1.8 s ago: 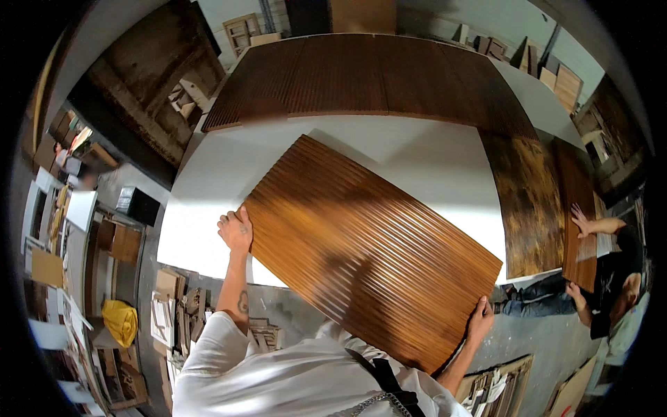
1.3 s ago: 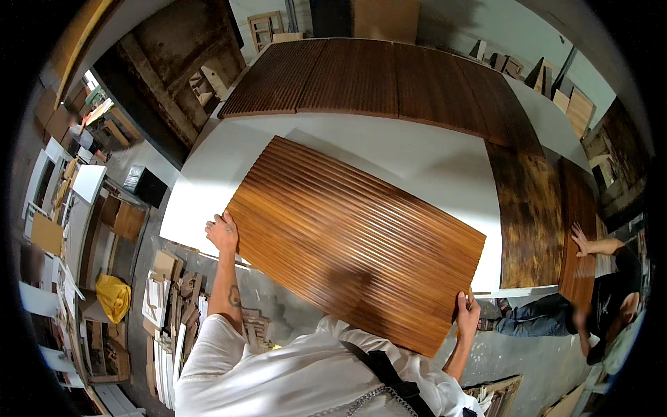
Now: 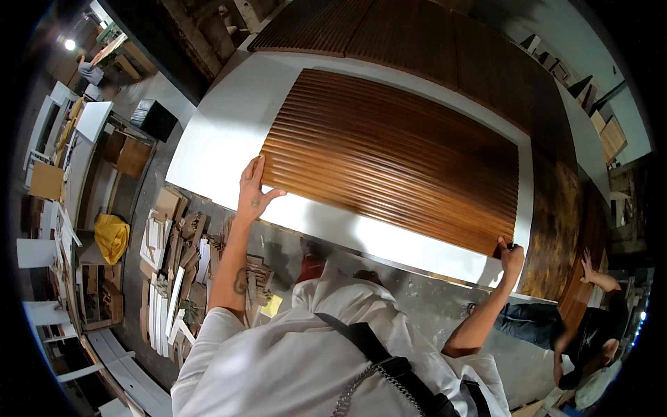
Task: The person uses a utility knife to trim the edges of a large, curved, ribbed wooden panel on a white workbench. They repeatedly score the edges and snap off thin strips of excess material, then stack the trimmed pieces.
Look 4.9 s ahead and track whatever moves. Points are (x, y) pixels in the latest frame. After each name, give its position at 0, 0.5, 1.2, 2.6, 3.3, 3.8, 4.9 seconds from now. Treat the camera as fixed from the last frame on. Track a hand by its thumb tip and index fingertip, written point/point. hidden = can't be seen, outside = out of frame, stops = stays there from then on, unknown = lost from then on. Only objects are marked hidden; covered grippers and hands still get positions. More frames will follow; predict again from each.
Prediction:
ribbed brown wooden panel: (401, 162) (399, 145) (483, 181) stops
ribbed brown wooden panel: (311, 25) (311, 25) (311, 25) (317, 14) (337, 20) (339, 16) (321, 59)
yellow and black handled blade tool: (509, 247) (490, 249) (354, 238) (325, 206) (351, 155) (376, 85) (419, 146)
left hand: (287, 194)/(264, 156) (286, 174)/(283, 141) (262, 153)/(277, 142) (254, 32)/(267, 33) (279, 56)/(275, 58) (287, 56)/(280, 55) (255, 116)/(265, 128)
right hand: (499, 238)/(508, 252) (490, 241)/(495, 245) (375, 203)/(379, 205) (322, 184)/(329, 184) (342, 128)/(344, 130) (372, 62)/(372, 65) (416, 102)/(416, 110)

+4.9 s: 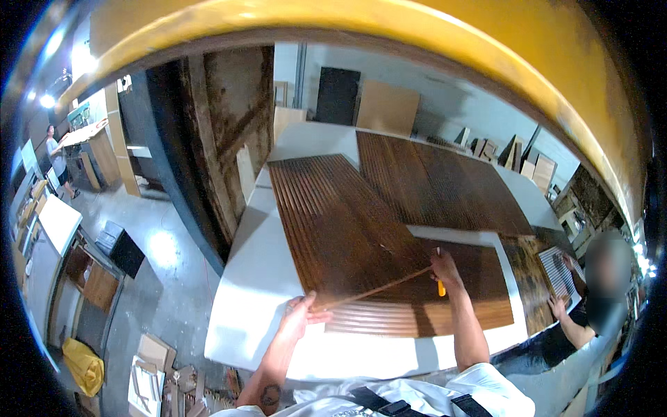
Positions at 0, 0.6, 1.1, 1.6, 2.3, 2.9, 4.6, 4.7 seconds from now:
ribbed brown wooden panel: (344, 224) (377, 301) (375, 292) (380, 290) (416, 311) (469, 329) (464, 288) (462, 285)
yellow and black handled blade tool: (441, 284) (466, 381) (464, 389) (466, 372) outside (443, 405) (440, 416) (444, 415)
left hand: (314, 291)/(311, 298) (435, 388)/(434, 385) (421, 367)/(393, 362) (330, 288)/(298, 287) (365, 283)/(349, 265) (419, 296)/(409, 275) (463, 297)/(465, 276) (465, 291)/(467, 272)
right hand: (432, 253)/(432, 257) (476, 344)/(461, 352) (453, 365)/(455, 366) (454, 370)/(456, 375) (446, 394)/(443, 395) (463, 383)/(458, 377) (445, 396)/(436, 394) (450, 395)/(441, 394)

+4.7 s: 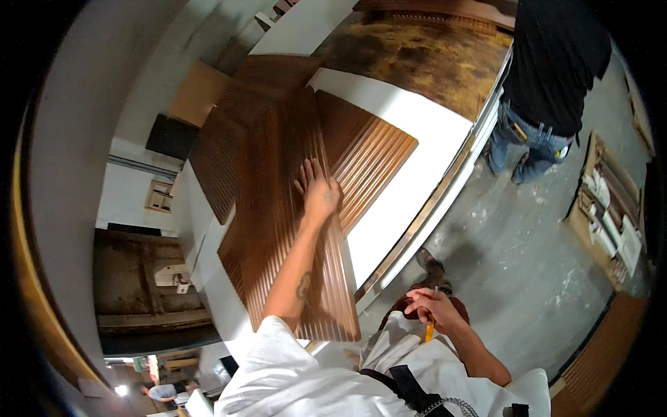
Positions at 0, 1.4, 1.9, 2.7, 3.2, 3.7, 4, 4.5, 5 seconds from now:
ribbed brown wooden panel: (360, 154) (360, 154) (360, 154) (360, 154) (340, 143) (324, 134) (347, 177) (336, 159) (336, 159)
ribbed brown wooden panel: (283, 208) (287, 167) (319, 162) (318, 176) (299, 200) (288, 222) (300, 224) (310, 226) (319, 211)
yellow and black handled blade tool: (429, 325) (384, 149) (389, 156) (417, 177) (415, 151) (421, 205) (400, 262) (388, 217) (360, 176)
left hand: (330, 175)/(311, 157) (369, 130)/(368, 125) (326, 100)/(318, 100) (309, 111)/(303, 116) (262, 159)/(263, 167) (255, 182)/(257, 195) (262, 184)/(263, 192) (304, 128)/(307, 153) (313, 133)/(319, 149)
right hand: (419, 298)/(411, 300) (387, 149)/(390, 138) (388, 150)/(390, 137) (414, 179)/(415, 150) (405, 147)/(410, 134) (407, 196)/(413, 192) (397, 251)/(398, 240) (375, 213)/(373, 202) (345, 175)/(341, 171)

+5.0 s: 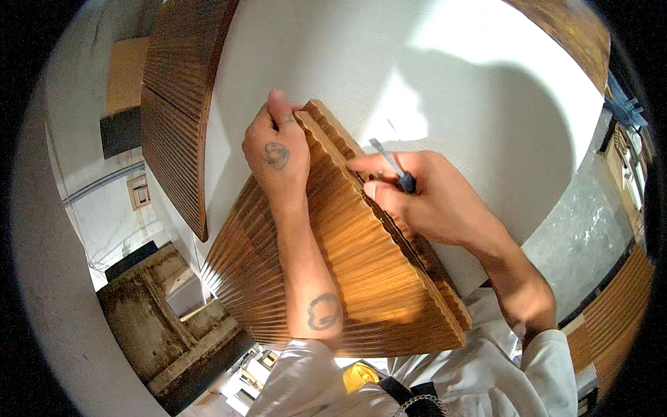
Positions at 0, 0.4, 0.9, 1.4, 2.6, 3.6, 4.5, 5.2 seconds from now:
yellow and black handled blade tool: (404, 179) (408, 193) (412, 181) (388, 176) (414, 215) (413, 224) (423, 235) (417, 237)
right hand: (373, 186)/(359, 168) (373, 194)/(366, 182) (368, 189)/(369, 177) (356, 181)/(376, 170) (370, 216)/(373, 194) (374, 234)/(372, 205) (386, 239)/(393, 225) (380, 241)/(387, 223)

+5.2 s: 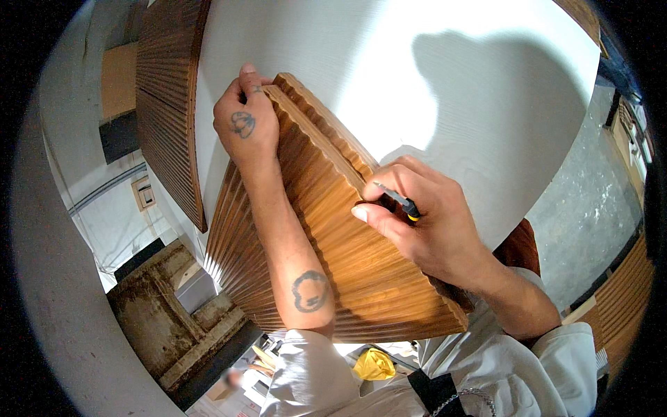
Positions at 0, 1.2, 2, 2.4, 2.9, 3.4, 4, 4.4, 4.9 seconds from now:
ribbed brown wooden panel: (318, 229) (319, 229) (320, 227) (319, 227) (319, 228) (327, 235) stops
yellow and black handled blade tool: (407, 206) (424, 222) (425, 220) (429, 223) (434, 223) (488, 290) (468, 269) stops
right hand: (366, 212)/(371, 192) (383, 231)/(383, 198) (381, 227)/(386, 197) (382, 228)/(391, 205) (388, 230)/(394, 202) (453, 302)/(449, 282) (448, 275)/(422, 228) (454, 271)/(429, 237) (453, 269)/(428, 237)

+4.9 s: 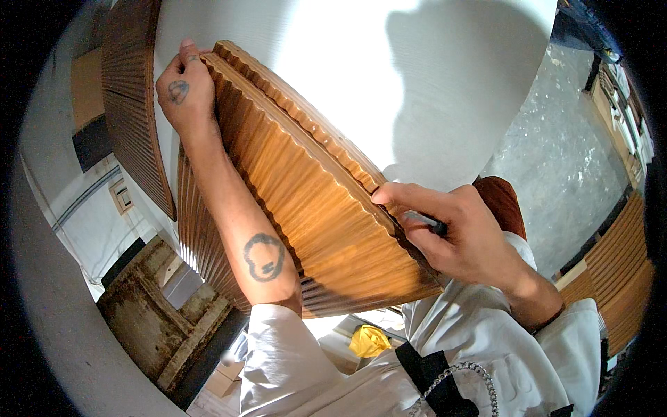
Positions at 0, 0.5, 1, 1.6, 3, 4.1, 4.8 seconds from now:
yellow and black handled blade tool: (436, 226) (440, 226) (431, 243) (446, 254) (437, 250) (440, 243) (433, 245)
right hand: (414, 226)/(379, 191) (418, 228)/(386, 198) (415, 238)/(382, 202) (424, 250)/(394, 213) (420, 246)/(389, 214) (396, 248)/(387, 213) (392, 250)/(384, 219)

